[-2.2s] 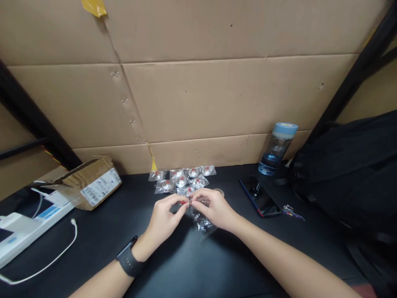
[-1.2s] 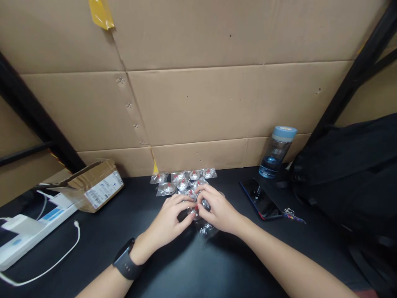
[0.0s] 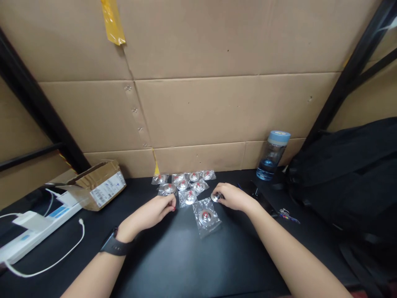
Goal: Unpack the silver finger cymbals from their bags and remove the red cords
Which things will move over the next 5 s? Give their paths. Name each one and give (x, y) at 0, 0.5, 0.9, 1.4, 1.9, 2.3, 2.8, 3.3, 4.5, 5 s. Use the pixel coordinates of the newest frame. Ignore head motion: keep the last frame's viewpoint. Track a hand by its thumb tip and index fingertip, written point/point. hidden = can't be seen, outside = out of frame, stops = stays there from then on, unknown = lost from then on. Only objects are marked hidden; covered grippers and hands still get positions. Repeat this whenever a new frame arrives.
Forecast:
silver finger cymbal: (215, 196) (215, 198) (217, 200) (195, 195) (189, 203) (189, 203) (191, 202) (190, 202) (194, 204) (194, 214)
red elastic cord: (173, 208) (176, 208) (180, 212) (185, 199) (187, 203) (187, 204) (188, 202) (192, 204) hidden (190, 211)
left hand: (173, 207)/(173, 210) (181, 210)/(179, 212) (183, 214)/(180, 216) (188, 203)/(186, 198) (189, 205)/(189, 208) (188, 204)/(188, 206) (186, 204)/(190, 206) (186, 205)/(190, 205) (192, 211)/(196, 209) (193, 210)/(194, 215)
right hand: (221, 200)/(214, 198) (220, 204)/(211, 195) (224, 209)/(212, 198) (201, 202)/(199, 190) (191, 213)/(189, 200) (190, 215)/(189, 199) (190, 212)/(196, 204) (189, 214)/(192, 205) (197, 210)/(198, 212) (208, 228)/(206, 219)

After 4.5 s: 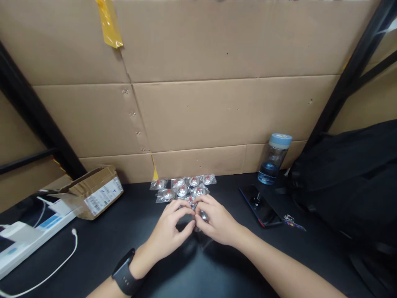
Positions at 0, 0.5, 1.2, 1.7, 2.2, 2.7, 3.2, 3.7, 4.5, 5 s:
silver finger cymbal: (194, 212) (194, 223) (196, 217) (193, 212) (191, 216) (192, 213) (193, 210) (186, 211) hidden hidden
silver finger cymbal with red cord: hidden (207, 224) (205, 228) (205, 221) (203, 208) (198, 222) (205, 205) (199, 199) (196, 209) (197, 208)
left hand: (192, 220)/(196, 218) (193, 219)/(194, 224) (191, 217)/(187, 223) (191, 213)/(190, 213) (196, 222)/(198, 213) (206, 234)/(206, 224) (196, 217)/(199, 216) (190, 211)/(192, 211) (196, 225)/(206, 228) (202, 225)/(205, 236)
right hand: (197, 219)/(198, 221) (209, 238)/(206, 228) (207, 233)/(200, 231) (206, 228)/(204, 229) (200, 201)/(202, 201) (194, 213)/(195, 212) (203, 196)/(204, 197) (199, 205)/(196, 195) (195, 214)/(190, 207) (201, 207)/(191, 201)

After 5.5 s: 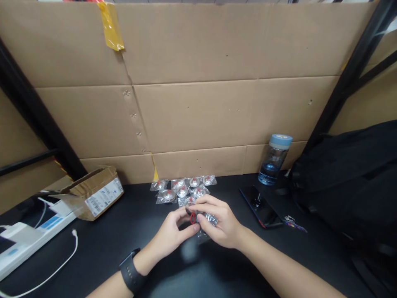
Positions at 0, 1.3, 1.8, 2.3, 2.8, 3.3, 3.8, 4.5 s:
silver finger cymbal: hidden hidden (189, 210) (187, 213) (189, 212) (192, 216) (221, 190) (214, 208)
silver finger cymbal with red cord: (194, 215) (195, 209) (197, 199) (194, 206) (192, 211) (194, 217) (222, 190) (214, 207)
clear plastic bag: (205, 228) (205, 228) (205, 228) (205, 228) (205, 228) (210, 225) (215, 221) (203, 218)
left hand: (200, 225)/(203, 212) (196, 217)/(201, 225) (194, 215)/(194, 210) (196, 217)/(196, 209) (195, 214)/(196, 205) (196, 218)/(193, 204) (199, 231)/(203, 225) (199, 245)/(208, 226)
right hand: (201, 217)/(189, 210) (199, 214)/(190, 207) (202, 202)/(201, 198) (198, 212)/(192, 201) (198, 219)/(187, 206) (199, 225)/(187, 211) (221, 195)/(214, 187) (216, 216)/(208, 210)

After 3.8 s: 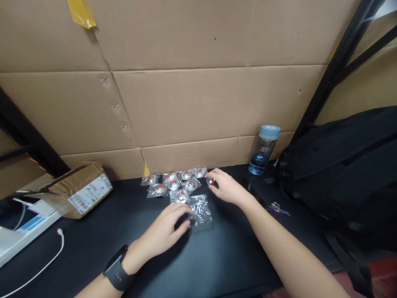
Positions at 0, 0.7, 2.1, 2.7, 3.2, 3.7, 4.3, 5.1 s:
silver finger cymbal: (211, 182) (205, 200) (207, 198) (206, 210) (195, 210) (191, 201) (189, 208) (188, 215)
silver finger cymbal with red cord: (212, 182) (205, 199) (207, 198) (206, 209) (195, 209) (191, 200) (189, 207) (188, 215)
clear plastic bag: (200, 212) (193, 209) (196, 212) (194, 211) (194, 213) (193, 212) (194, 217) (187, 216)
left hand: (188, 222)/(193, 216) (189, 235)/(198, 216) (191, 244)/(201, 227) (194, 242)/(203, 222) (192, 240)/(201, 221) (191, 240)/(199, 221) (182, 225)/(194, 221) (185, 214)/(186, 214)
right hand: (211, 187)/(204, 180) (206, 206)/(199, 201) (207, 207)/(201, 201) (207, 217)/(204, 213) (203, 211)/(194, 210) (191, 207)/(196, 193) (205, 211)/(196, 216) (193, 214)/(189, 211)

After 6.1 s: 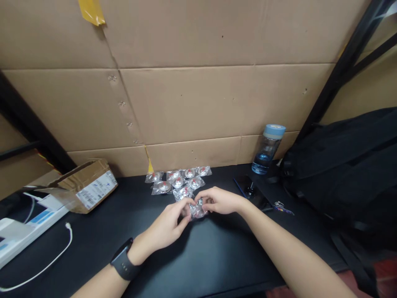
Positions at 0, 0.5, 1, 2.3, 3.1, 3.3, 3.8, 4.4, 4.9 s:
silver finger cymbal: (197, 210) (196, 213) (199, 215) (212, 194) (212, 194) (212, 194) hidden hidden hidden
silver finger cymbal with red cord: (197, 210) (196, 212) (199, 214) (213, 192) (213, 192) (213, 192) hidden hidden hidden
clear plastic bag: (197, 210) (196, 213) (198, 213) (212, 194) (212, 194) (212, 194) (207, 196) (200, 194) (197, 204)
left hand: (190, 216)/(196, 208) (189, 217)/(199, 215) (192, 220)/(197, 215) (165, 242)/(168, 223) (148, 268)/(150, 241) (148, 269)/(150, 241) (148, 270)/(150, 242) (173, 237)/(178, 226) (198, 215)/(198, 196)
right hand: (205, 209)/(194, 206) (204, 211)/(193, 210) (201, 226)/(195, 216) (223, 229)/(217, 217) (252, 225)/(253, 206) (252, 225)/(252, 207) (217, 203)/(204, 194) (208, 191)/(205, 196) (204, 200)/(199, 207)

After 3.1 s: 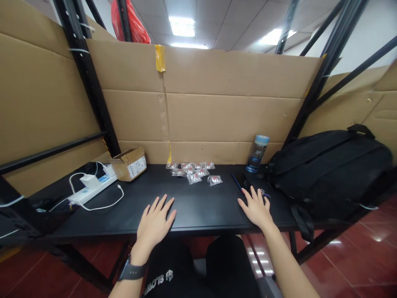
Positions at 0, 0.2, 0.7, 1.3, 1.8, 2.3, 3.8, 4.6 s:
silver finger cymbal: (215, 180) (215, 180) hidden hidden hidden (211, 192) stops
silver finger cymbal with red cord: (215, 180) (215, 180) hidden hidden hidden (212, 192) stops
clear plastic bag: (215, 180) (215, 180) (211, 180) (207, 175) (206, 179) (209, 175) (165, 165) (165, 165)
clear plastic bag: (194, 178) (194, 178) (194, 178) (194, 178) (194, 178) (194, 178) (201, 175) (203, 174)
pair of silver finger cymbals: (194, 178) (194, 178) (194, 178) (194, 178) (194, 178) (194, 178) (201, 179) (205, 181)
left hand: (174, 211)/(173, 199) (174, 211)/(173, 199) (174, 212)/(174, 199) (190, 195)/(192, 191) (205, 188)/(206, 177) (207, 188)/(208, 181) (191, 176)/(196, 174) (199, 182)/(203, 175)
right hand: (240, 198)/(243, 189) (240, 199)/(242, 190) (218, 184)/(209, 178) (213, 173)/(210, 177) (210, 176)/(207, 180) (214, 173)/(211, 173) (207, 181)/(202, 175) (209, 170)/(206, 172)

